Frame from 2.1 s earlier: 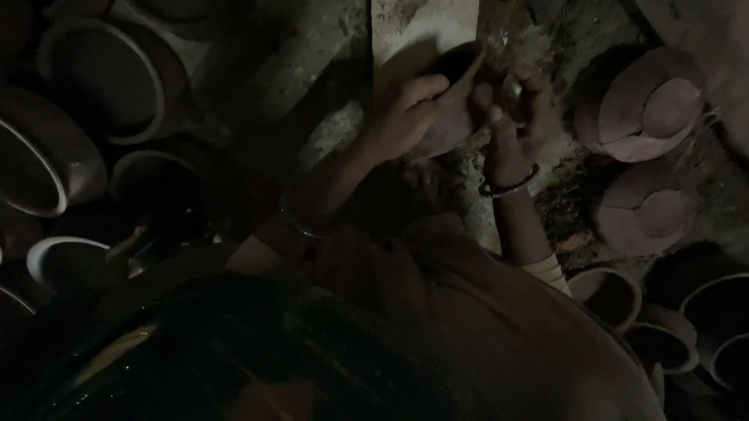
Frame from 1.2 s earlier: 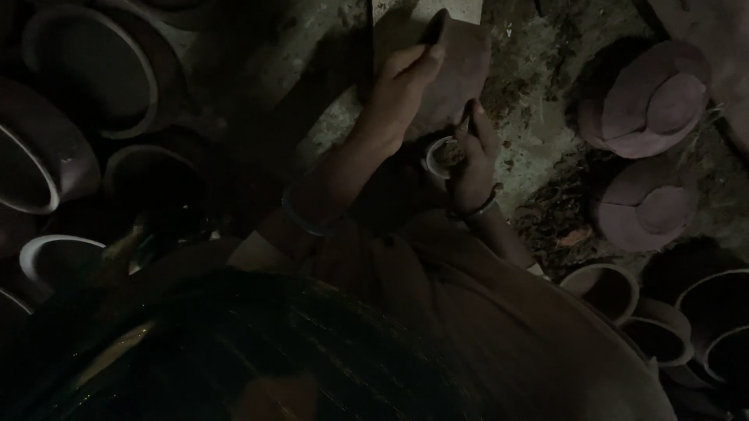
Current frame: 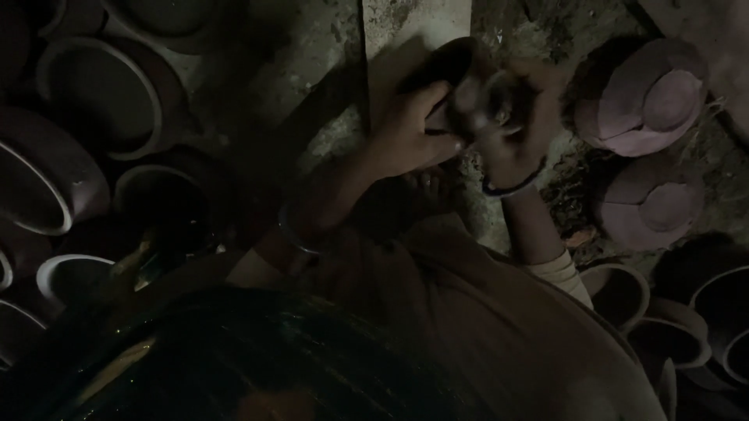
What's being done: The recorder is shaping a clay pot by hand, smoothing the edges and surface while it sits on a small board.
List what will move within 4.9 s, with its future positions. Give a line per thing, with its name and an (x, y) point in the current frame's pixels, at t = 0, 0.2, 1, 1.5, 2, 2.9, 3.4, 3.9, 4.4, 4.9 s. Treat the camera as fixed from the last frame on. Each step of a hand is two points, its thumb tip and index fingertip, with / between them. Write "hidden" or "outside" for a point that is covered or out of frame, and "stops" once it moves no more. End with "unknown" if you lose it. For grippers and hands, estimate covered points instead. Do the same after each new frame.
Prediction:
shallow brown clay pot: (451, 89) (442, 82) (460, 101) (441, 94) (424, 73) (423, 76) (449, 83) (490, 100) (451, 94) (442, 80)
metal ring scraper: (491, 101) (456, 113) (499, 167) (472, 115) (481, 134) hidden hidden hidden (509, 64) (461, 86)
left hand: (460, 135)/(451, 96) (455, 149)/(457, 93) (459, 142)/(454, 96) (433, 85)/(433, 86) (395, 51)/(409, 54) (387, 52)/(404, 62) (434, 78)/(439, 71) (465, 100)/(435, 117) (455, 107)/(431, 101) (453, 144)/(445, 56)
right hand: (482, 104)/(514, 64) (440, 122)/(463, 82) (484, 176)/(501, 140) (451, 130)/(476, 84) (466, 140)/(481, 118) (425, 145)/(441, 104) (484, 67)/(510, 11) (517, 59)/(497, 43) (506, 68)/(517, 35) (444, 95)/(467, 50)

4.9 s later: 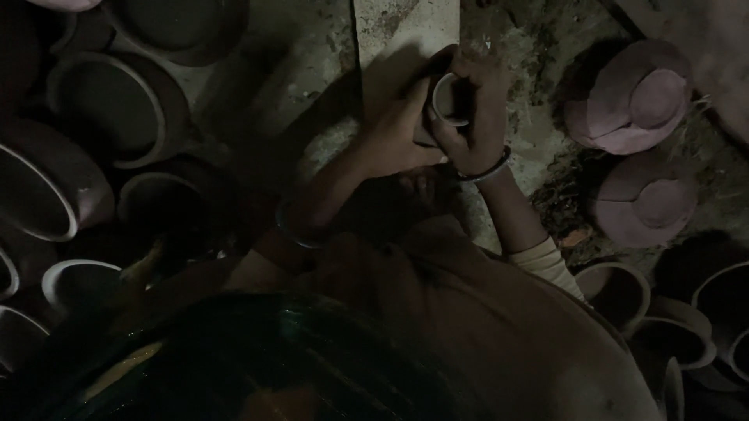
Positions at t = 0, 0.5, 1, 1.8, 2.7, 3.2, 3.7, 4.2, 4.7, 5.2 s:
shallow brown clay pot: (435, 94) (447, 101) (447, 93) (439, 106) (433, 115) (430, 105) (431, 119) (434, 108) (429, 112) (426, 119)
metal ring scraper: (453, 99) (479, 129) (482, 118) (470, 130) (444, 144) (449, 111) (456, 78) (470, 147) (498, 99) (456, 103)
left hand: (447, 155)/(437, 71) (461, 161)/(457, 87) (448, 136)/(432, 65) (433, 102)/(431, 85) (431, 90)/(444, 104) (433, 86)/(447, 95) (425, 84)/(422, 112) (430, 77)/(427, 88) (410, 76)/(420, 80) (420, 82)/(434, 83)
right hand: (437, 108)/(457, 66) (463, 143)/(482, 98) (471, 121)/(488, 90) (465, 132)/(485, 95) (429, 154)/(450, 108) (431, 122)/(464, 70) (439, 91)/(457, 50) (449, 167)/(461, 129) (480, 115)/(508, 72) (441, 120)/(456, 77)

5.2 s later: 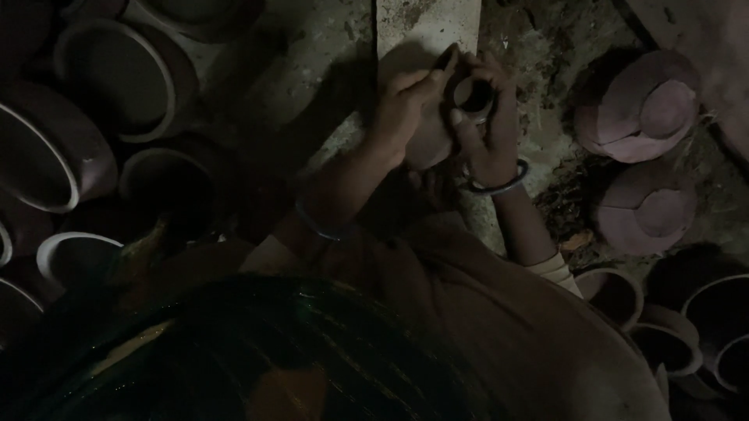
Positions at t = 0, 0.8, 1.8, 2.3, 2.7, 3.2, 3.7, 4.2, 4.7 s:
shallow brown clay pot: (438, 112) (434, 98) (417, 84) (414, 86) (409, 83) (405, 87) (408, 76) (412, 80) (438, 63)
metal ring scraper: (473, 96) (530, 98) (447, 112) (441, 67) (463, 113) (443, 58) (430, 148) (444, 70) (485, 86)
left hand: (435, 73)/(448, 76) (405, 60)/(416, 76) (406, 63)/(404, 59) (402, 54)/(379, 37) (375, 50)/(380, 48) (376, 55)/(384, 54) (378, 45)/(383, 39) (406, 50)/(399, 40) (418, 82)/(424, 58)
right hand: (457, 113)/(475, 70) (522, 92)/(539, 69) (433, 128)/(452, 86) (435, 88)/(455, 23) (443, 124)/(462, 79) (436, 76)/(453, 20) (423, 159)/(445, 117) (432, 85)/(456, 40) (473, 98)/(488, 66)

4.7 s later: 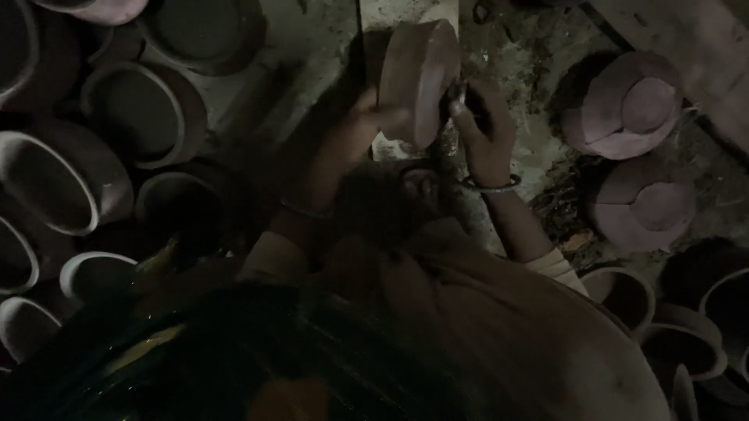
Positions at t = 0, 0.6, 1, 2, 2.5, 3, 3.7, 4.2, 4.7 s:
shallow brown clay pot: (418, 84) (464, 102) (417, 121) (414, 154) (416, 156) (423, 155) (415, 157) stops
metal ring scraper: (461, 101) (483, 126) (496, 141) (458, 161) (441, 159) (472, 168) (426, 167) (463, 171) (450, 151)
left hand: (400, 103)/(406, 81) (421, 92)/(428, 77) (358, 88)/(383, 89) (412, 98)/(424, 98) (420, 105)/(433, 109) (415, 100)/(425, 102) (426, 105)/(439, 106) (386, 103)/(404, 112) (394, 101)/(410, 106)
right hand: (451, 113)/(463, 82) (548, 103)/(513, 88) (507, 147)/(512, 114) (443, 168)/(451, 139) (427, 168)/(429, 140) (456, 170)/(478, 144) (422, 168)/(424, 145) (451, 171)/(469, 146) (432, 162)/(438, 133)

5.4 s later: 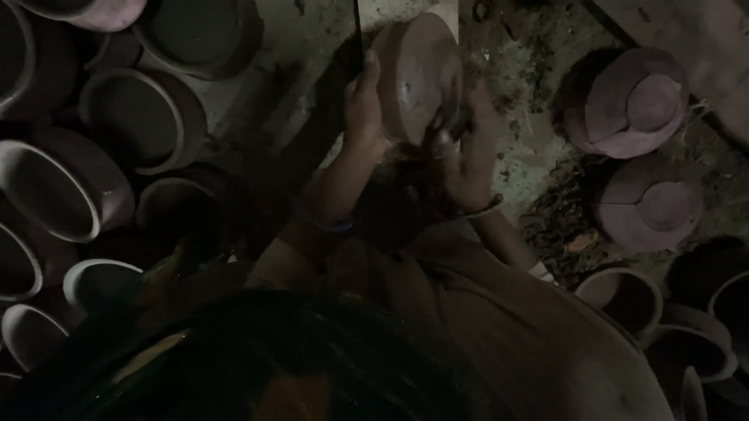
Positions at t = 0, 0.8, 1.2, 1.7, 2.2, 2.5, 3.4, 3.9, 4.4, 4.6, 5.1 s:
shallow brown clay pot: (419, 80) (440, 112) (427, 90) (421, 92) (430, 116) (432, 83) (434, 105) (447, 126) (451, 119) (460, 105) (475, 124)
left hand: (373, 61)/(386, 60) (408, 108)/(414, 125) (387, 67)/(402, 63) (388, 79)/(390, 84) (406, 77)/(416, 71) (399, 63)/(411, 62) (409, 92)/(415, 103) (424, 106)/(427, 124) (432, 101)/(442, 105) (416, 96)/(439, 96) (460, 111)/(431, 135)
right hand: (449, 136)/(478, 89) (470, 45)/(462, 32) (429, 134)/(442, 93) (441, 54)/(455, 12) (444, 72)/(451, 35) (415, 139)/(432, 92) (441, 124)/(454, 82) (472, 45)/(473, 28) (457, 108)/(468, 64) (435, 151)/(435, 118) (506, 74)/(506, 53)

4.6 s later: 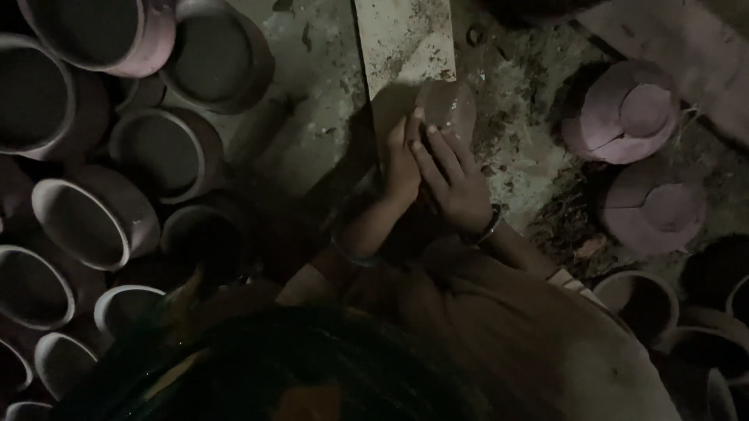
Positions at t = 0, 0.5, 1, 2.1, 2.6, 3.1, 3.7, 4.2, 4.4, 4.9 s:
shallow brown clay pot: (445, 124) (460, 141) (470, 140) (422, 113) (405, 113) (409, 128) (424, 115) (471, 135) (470, 147) outside
metal ring scraper: hidden hidden hidden (425, 181) (426, 171) (473, 122) (449, 135) (461, 140) (465, 142) (473, 146)
left hand: (405, 119)/(426, 118) (443, 129)/(418, 153) (463, 134)/(444, 144) (405, 93)/(406, 121) (423, 101)/(426, 133) (446, 130)/(419, 148) (414, 106)/(401, 136) (438, 122)/(429, 144) (459, 130)/(451, 143) (358, 41)/(349, 40)
right hand: (423, 168)/(420, 137) (487, 93)/(485, 74) (513, 95)/(494, 84) (423, 172)/(433, 132) (406, 172)/(426, 125) (466, 119)/(468, 91) (437, 133)/(452, 93) (487, 118)/(484, 100) (519, 119)/(502, 122) (502, 135)/(477, 123)

